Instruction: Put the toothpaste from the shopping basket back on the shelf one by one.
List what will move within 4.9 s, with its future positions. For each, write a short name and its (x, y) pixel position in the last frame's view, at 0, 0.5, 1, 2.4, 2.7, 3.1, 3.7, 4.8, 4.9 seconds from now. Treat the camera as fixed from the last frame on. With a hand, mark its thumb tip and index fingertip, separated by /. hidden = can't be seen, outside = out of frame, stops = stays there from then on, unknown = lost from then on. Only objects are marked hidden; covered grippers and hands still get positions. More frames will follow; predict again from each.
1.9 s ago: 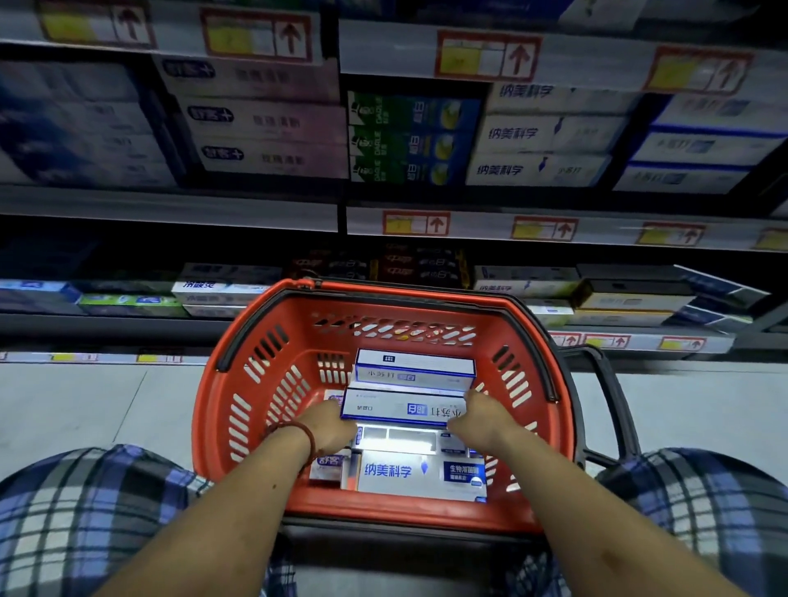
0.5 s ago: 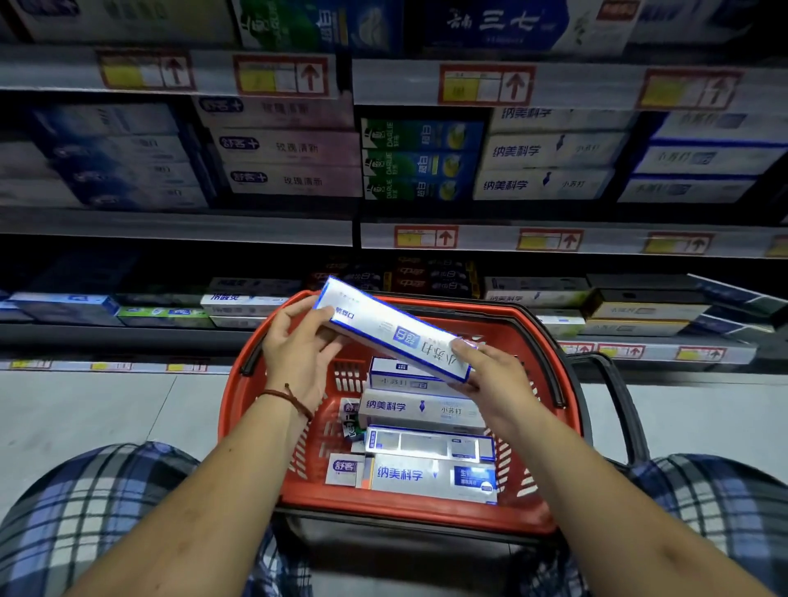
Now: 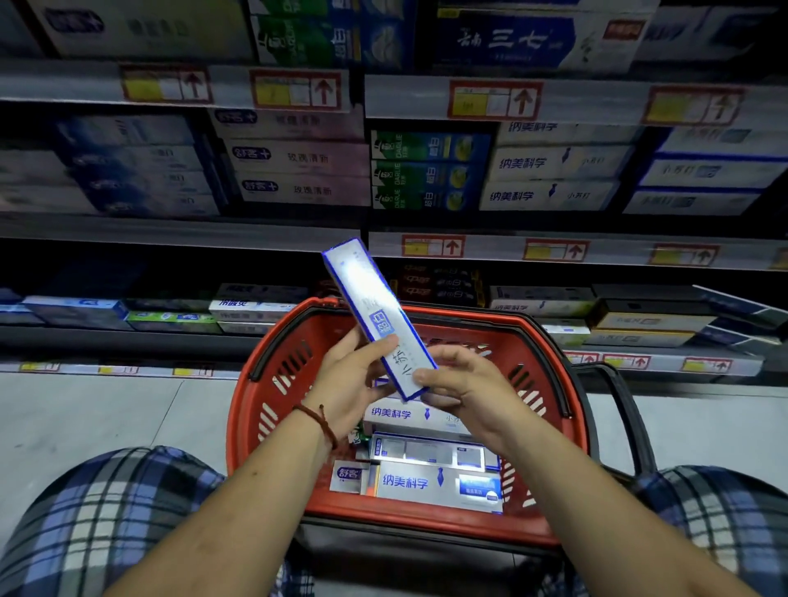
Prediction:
white toothpaste box with blue edges: (378, 319) (446, 341) (413, 315) (691, 222) (696, 216) stops
left hand: (396, 343)/(398, 326) (410, 361)/(404, 353) (350, 322)/(348, 312) (640, 234)/(650, 208) (660, 230)/(670, 230) (654, 229)/(655, 213) (543, 244)/(532, 207) (373, 390)/(365, 364) (370, 391)/(361, 367)
right hand: (413, 379)/(421, 360) (447, 339)/(443, 336) (494, 319)/(497, 317) outside (782, 227)/outside (778, 226)/outside (609, 251)/(628, 206) (462, 399)/(462, 358) (471, 406)/(465, 366)

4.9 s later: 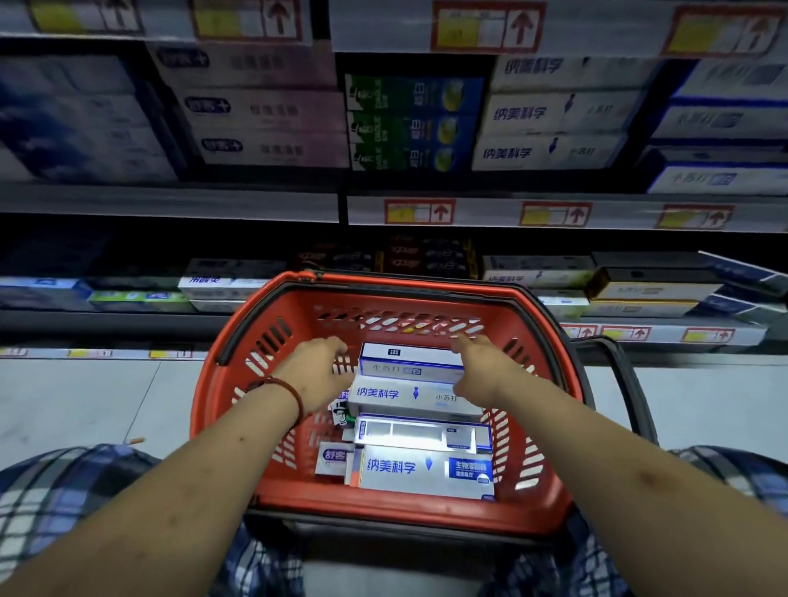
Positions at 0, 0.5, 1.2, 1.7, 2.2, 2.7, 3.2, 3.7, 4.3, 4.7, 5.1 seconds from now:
white toothpaste box with blue edges: (410, 362) (422, 367) (412, 367) (423, 310) (537, 235) (698, 175) (753, 138) (752, 142) (761, 137) stops
left hand: (352, 373)/(343, 346) (374, 365)/(360, 356) (357, 361)/(367, 353) (363, 309)/(374, 295) (472, 237)/(486, 231) (653, 166)/(640, 175) (698, 139)/(707, 145) (674, 159)/(666, 159) (682, 172)/(675, 153) (594, 213)/(580, 171) (470, 263)/(459, 217)
right hand: (462, 385)/(456, 342) (479, 379)/(477, 380) (456, 366)/(462, 365) (495, 301)/(501, 310) (650, 218)/(653, 220) outside outside outside outside (682, 216)/(698, 183) (525, 277)/(532, 223)

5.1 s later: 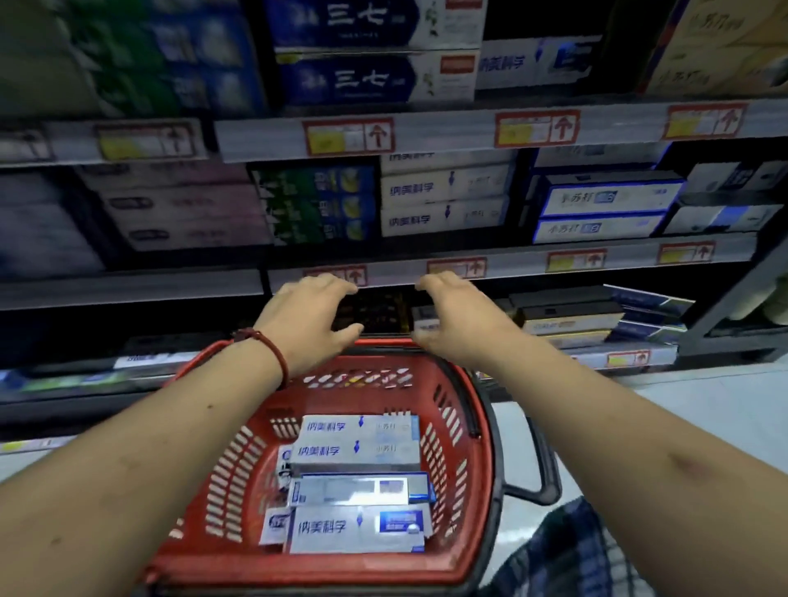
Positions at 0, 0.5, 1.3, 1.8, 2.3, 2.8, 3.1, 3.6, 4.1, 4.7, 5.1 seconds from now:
white Namei toothpaste box with dark blue label: (358, 528) (358, 528) (353, 524) (348, 494) (334, 414) (335, 348) (345, 300) (395, 214) (512, 118) (605, 45) (617, 33)
left hand: (363, 325)/(355, 284) (293, 444)/(295, 402) (307, 534)/(306, 506) (296, 485)/(293, 466) (268, 414)/(271, 418) (261, 378)/(273, 343) (268, 343)/(281, 294) (295, 262)/(322, 206) (407, 169)/(421, 115) (495, 109)/(521, 43) (529, 82)/(524, 33)
right hand: (414, 332)/(419, 284) (332, 458)/(340, 400) (398, 534)/(405, 516) (390, 486)/(392, 474) (399, 405)/(399, 390) (397, 345)/(400, 324) (413, 292)/(419, 266) (474, 199)/(486, 184) (598, 111)/(611, 88) (676, 60)/(690, 32) (677, 51)/(688, 19)

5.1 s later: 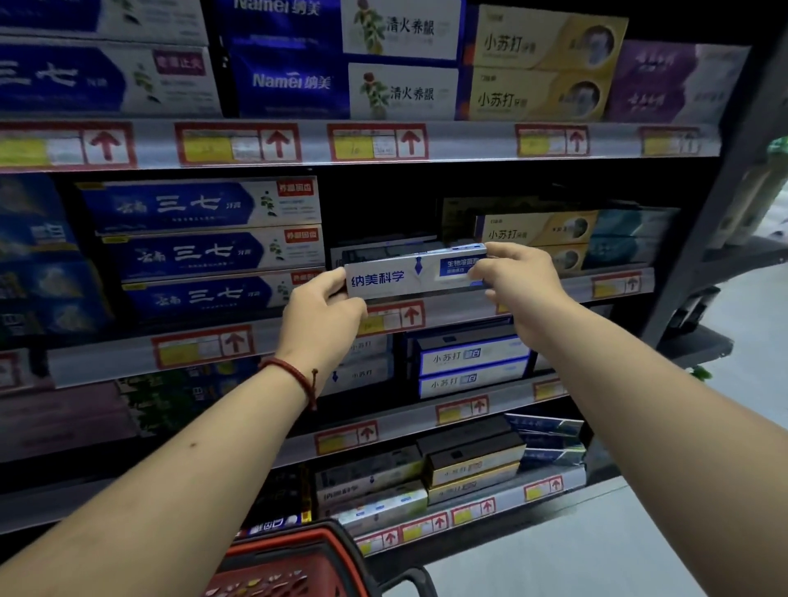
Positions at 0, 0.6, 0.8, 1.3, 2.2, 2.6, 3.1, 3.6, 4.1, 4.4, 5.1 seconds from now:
white Namei toothpaste box with dark blue label: outside outside outside outside outside outside outside outside outside (234, 523) (390, 273)
left hand: (357, 304)/(352, 262) (354, 295)/(347, 269) (345, 311)/(338, 269) (215, 433)/(211, 376) outside outside outside outside outside (142, 581)/(153, 535) (319, 316)/(313, 266)
right hand: (471, 274)/(476, 247) (450, 284)/(467, 260) (446, 291)/(452, 263) (270, 402)/(275, 339) outside outside outside outside outside (300, 519)/(298, 504) (444, 284)/(447, 257)

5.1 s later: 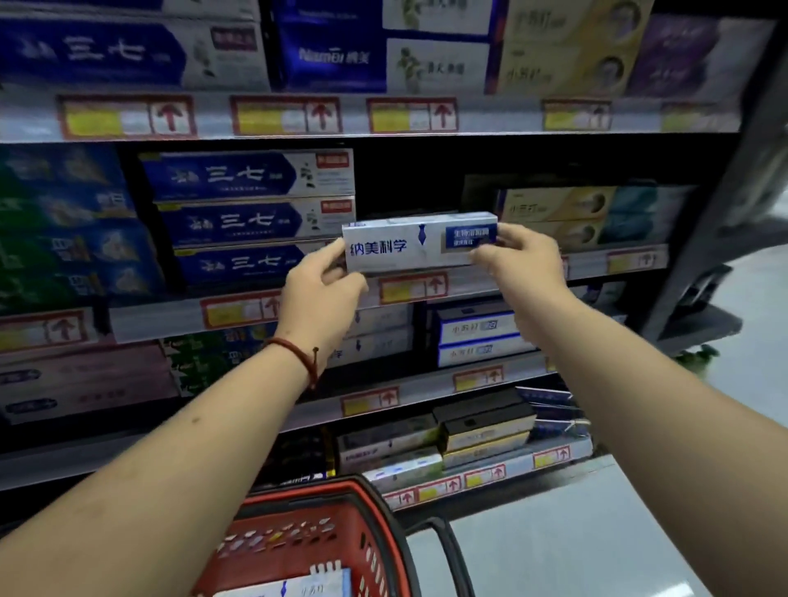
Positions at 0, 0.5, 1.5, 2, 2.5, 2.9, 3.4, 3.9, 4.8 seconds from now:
white Namei toothpaste box with dark blue label: (420, 241) (437, 209) stops
white Namei toothpaste box with light blue end: outside outside outside outside outside outside outside outside (249, 534)
left hand: (356, 280)/(349, 235) (394, 241)/(367, 208) (373, 263)/(365, 237) (258, 359)/(252, 315) (149, 561)/(155, 494) outside/(180, 586) outside outside (147, 521)/(126, 549)
right hand: (471, 252)/(475, 226) (487, 233)/(485, 203) (475, 253)/(484, 223) (327, 340)/(329, 291) (257, 515)/(263, 446) outside/(270, 557) outside/(324, 590) outside (315, 491)/(326, 509)

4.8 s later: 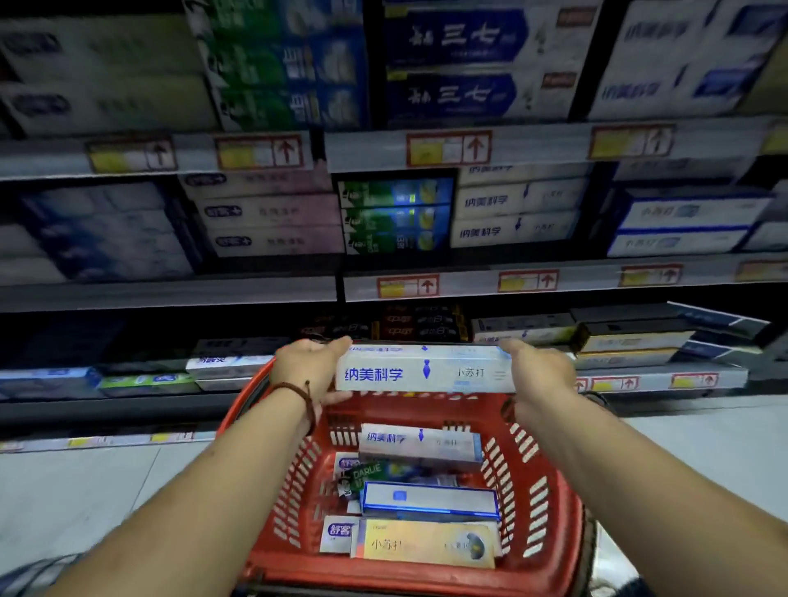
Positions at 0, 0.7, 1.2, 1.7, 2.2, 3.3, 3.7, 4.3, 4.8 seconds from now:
white Namei toothpaste box with light blue end: (425, 368) (433, 285) (482, 248) (524, 229) (523, 247) stops
left hand: (350, 337)/(336, 353) (352, 271)/(352, 258) (417, 257)/(418, 236) (470, 242)/(453, 222) (476, 273)/(456, 251) (402, 391)/(403, 352) (393, 416)/(392, 378) (376, 461)/(372, 430) (390, 445)/(393, 431)
right hand: (496, 339)/(508, 356) (518, 283)/(515, 275) (572, 216)/(560, 236) (597, 230)/(599, 219) (582, 254)/(589, 237) (420, 471)/(436, 440) (429, 547)/(424, 522) (464, 473)/(470, 442) (473, 444)/(476, 444)

